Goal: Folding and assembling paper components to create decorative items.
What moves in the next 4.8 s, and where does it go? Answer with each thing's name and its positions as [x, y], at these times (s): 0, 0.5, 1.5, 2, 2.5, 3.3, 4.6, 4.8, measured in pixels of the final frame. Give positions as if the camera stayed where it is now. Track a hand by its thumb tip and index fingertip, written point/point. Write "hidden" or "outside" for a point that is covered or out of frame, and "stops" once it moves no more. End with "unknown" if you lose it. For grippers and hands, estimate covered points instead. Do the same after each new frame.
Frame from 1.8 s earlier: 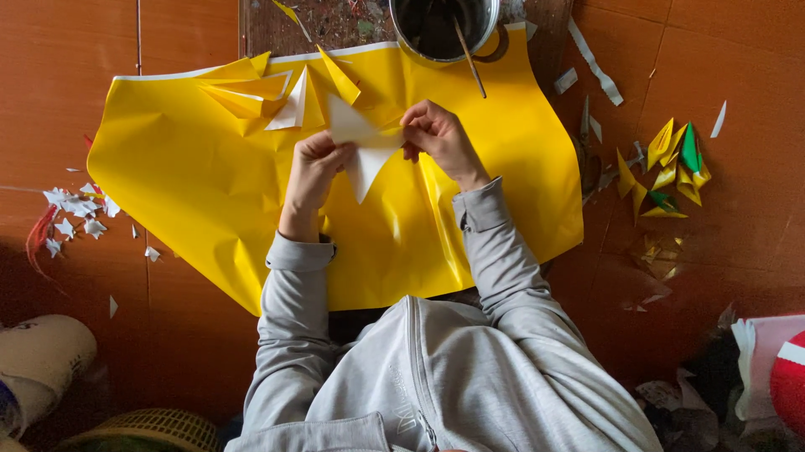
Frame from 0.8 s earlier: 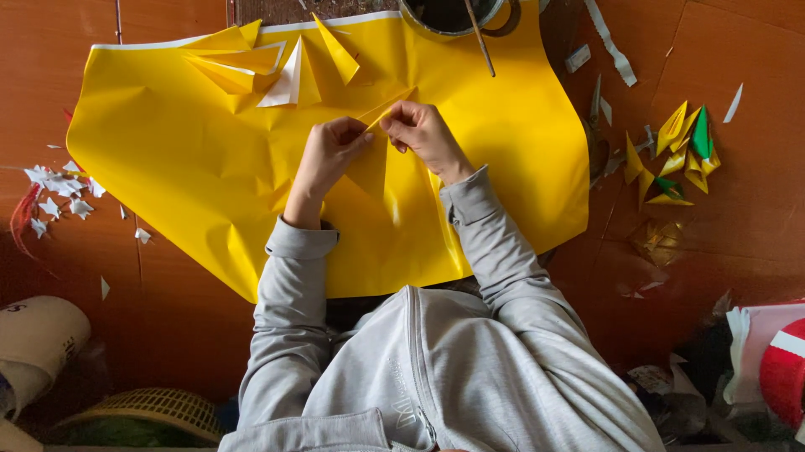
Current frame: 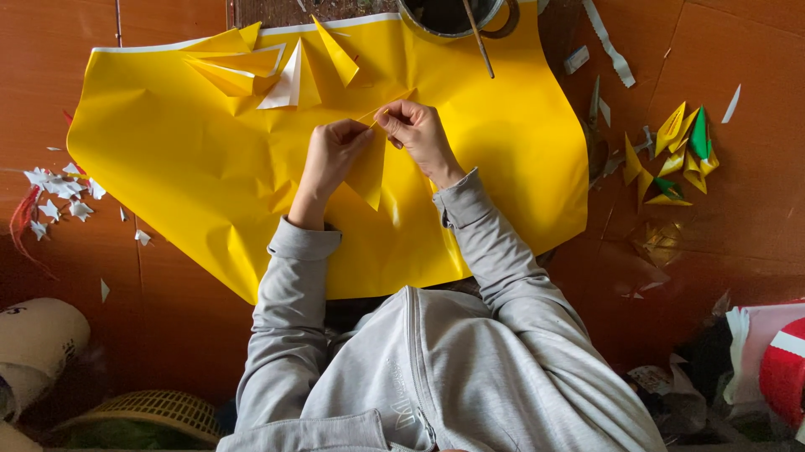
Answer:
folded yellow paper piece: [369, 163] [370, 159] [389, 131] [389, 126] [389, 126] [388, 128] [378, 137] [381, 145]
left hand: [370, 132]/[371, 136] [370, 129]/[371, 135] [355, 126]/[365, 112] [372, 153]/[368, 99] [375, 154]/[370, 94] [373, 154]/[370, 94] [340, 129]/[353, 126] [370, 129]/[372, 120]
right hand: [379, 115]/[379, 121] [377, 118]/[377, 123] [412, 93]/[418, 105] [420, 88]/[427, 97] [421, 88]/[426, 97] [418, 88]/[422, 97] [404, 98]/[408, 104] [393, 111]/[399, 114]

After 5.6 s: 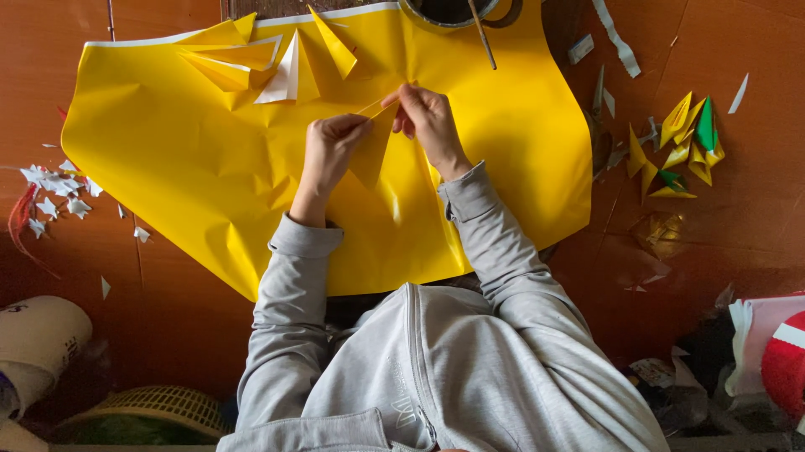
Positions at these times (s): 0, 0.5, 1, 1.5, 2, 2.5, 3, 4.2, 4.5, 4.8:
folded yellow paper piece: [374, 141] [374, 152] [356, 133] [350, 130] [371, 116] [371, 131] [377, 118] [373, 122] [377, 120] [371, 138]
left hand: [369, 124]/[370, 125] [367, 134]/[367, 132] [328, 132]/[333, 130] [318, 140]/[326, 133] [364, 135]/[375, 139] [375, 132]/[382, 144] [376, 129]/[377, 148] [378, 128]/[379, 141] [379, 129]/[380, 147] [378, 130]/[380, 139]
right hand: [396, 93]/[387, 108] [375, 124]/[381, 125] [376, 105]/[373, 106] [390, 119]/[379, 115] [384, 118]/[372, 95] [385, 104]/[382, 106] [407, 86]/[398, 87] [381, 106]/[380, 112] [399, 92]/[392, 97] [376, 114]/[378, 121]

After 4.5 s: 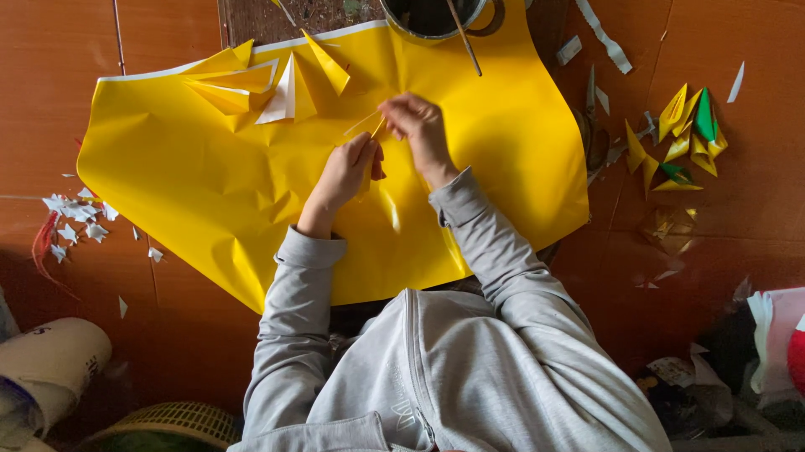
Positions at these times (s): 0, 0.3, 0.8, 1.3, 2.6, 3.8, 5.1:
folded yellow paper piece: [371, 132] [368, 149] [377, 127] [357, 96] [368, 117] [363, 124] [352, 108]
left hand: [374, 140]/[377, 157] [374, 141]/[376, 149] [371, 154]/[371, 154] [344, 126]/[347, 130] [349, 126]/[348, 129] [361, 141]/[353, 112] [335, 124]/[344, 132]
right hand: [390, 103]/[384, 109] [370, 126]/[373, 133] [394, 99]/[399, 109] [369, 133]/[364, 124] [393, 114]/[392, 104] [365, 150]/[368, 150] [617, 153]/[621, 131]

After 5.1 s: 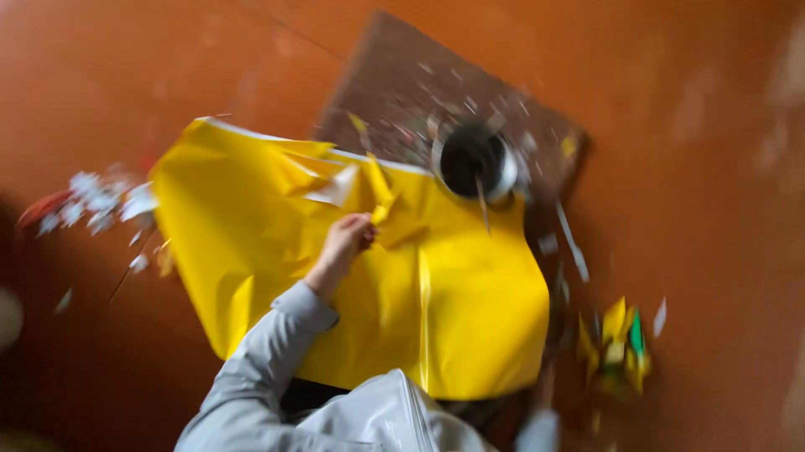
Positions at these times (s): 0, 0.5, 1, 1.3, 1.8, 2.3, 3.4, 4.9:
folded yellow paper piece: [384, 208] [354, 211] [357, 215] [373, 229] [386, 214] [409, 222] [422, 196] [422, 196]
small cream stapler: hidden hidden [608, 336] [503, 236] [413, 240] [411, 246] [417, 249] [422, 261]
left hand: [367, 215]/[371, 223] [366, 210]/[369, 217] [369, 211]/[374, 218] [378, 219]/[383, 227] [380, 218]/[383, 224] [393, 231]/[393, 228] [389, 250]/[399, 242] [394, 243]/[391, 235]

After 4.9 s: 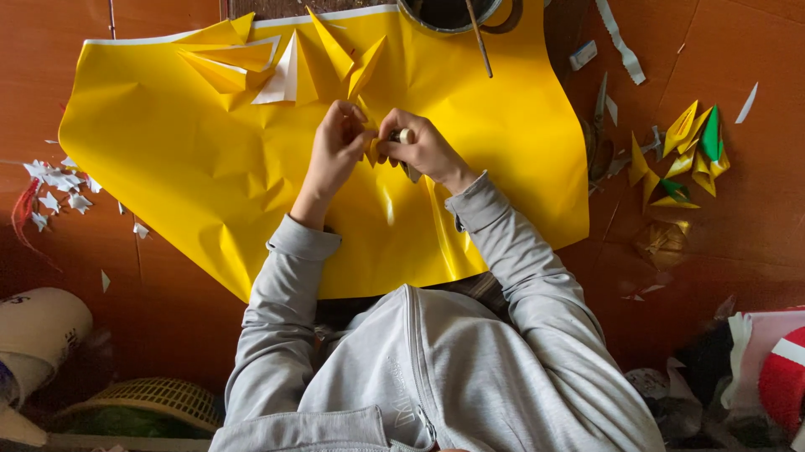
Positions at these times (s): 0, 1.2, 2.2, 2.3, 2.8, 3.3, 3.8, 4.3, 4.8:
folded yellow paper piece: [371, 136] [365, 93] [386, 67] stops
narrow folded yellow paper piece: [333, 50] [333, 50] [333, 50] [327, 39] [307, 50] [373, 123] [379, 111] [372, 129] [370, 144]
small cream stapler: [409, 148] [402, 127] [403, 112] [402, 108] [409, 116] [407, 143] [413, 144] [405, 151] [398, 144]
left hand: [372, 132]/[365, 122] [352, 115]/[354, 118] [344, 79]/[344, 62] [341, 70]/[346, 50] [333, 70]/[333, 65] [367, 120]/[365, 110] [363, 115]/[362, 110] [368, 122]/[368, 114] [371, 129]/[366, 112]
right hand: [381, 145]/[384, 139] [402, 111]/[390, 96] [406, 100]/[400, 90] [407, 98]/[399, 88] [405, 99]/[399, 88] [381, 118]/[377, 107] [408, 104]/[406, 99] [383, 125]/[384, 123] [376, 142]/[377, 141]

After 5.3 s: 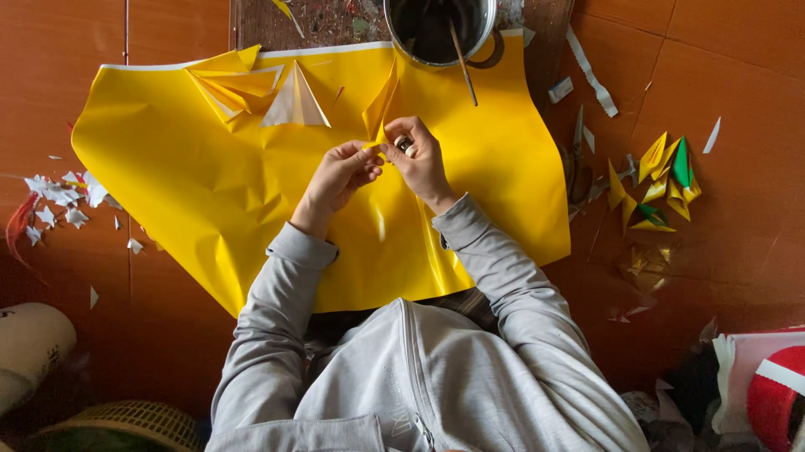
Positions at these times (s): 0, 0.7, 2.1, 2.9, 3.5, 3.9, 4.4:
narrow folded yellow paper piece: [379, 141] [374, 106] [367, 111] stops
yellow and white paper triangle: [296, 102] [296, 102] [297, 89] [374, 149] [379, 131] stops
small cream stapler: [405, 147] [397, 137] [411, 130] [404, 140] [408, 160] [406, 161] [409, 156]
left hand: [368, 148]/[374, 153] [354, 131]/[357, 140] [313, 96]/[271, 88] [354, 129]/[373, 130] [363, 137]/[361, 138] [368, 138]/[368, 129] [385, 149]/[375, 157]
right hand: [382, 144]/[389, 130] [397, 132]/[394, 113] [411, 110]/[408, 95] [383, 135]/[384, 129] [396, 127]/[398, 126] [401, 126]/[400, 122] [392, 129]/[400, 111]

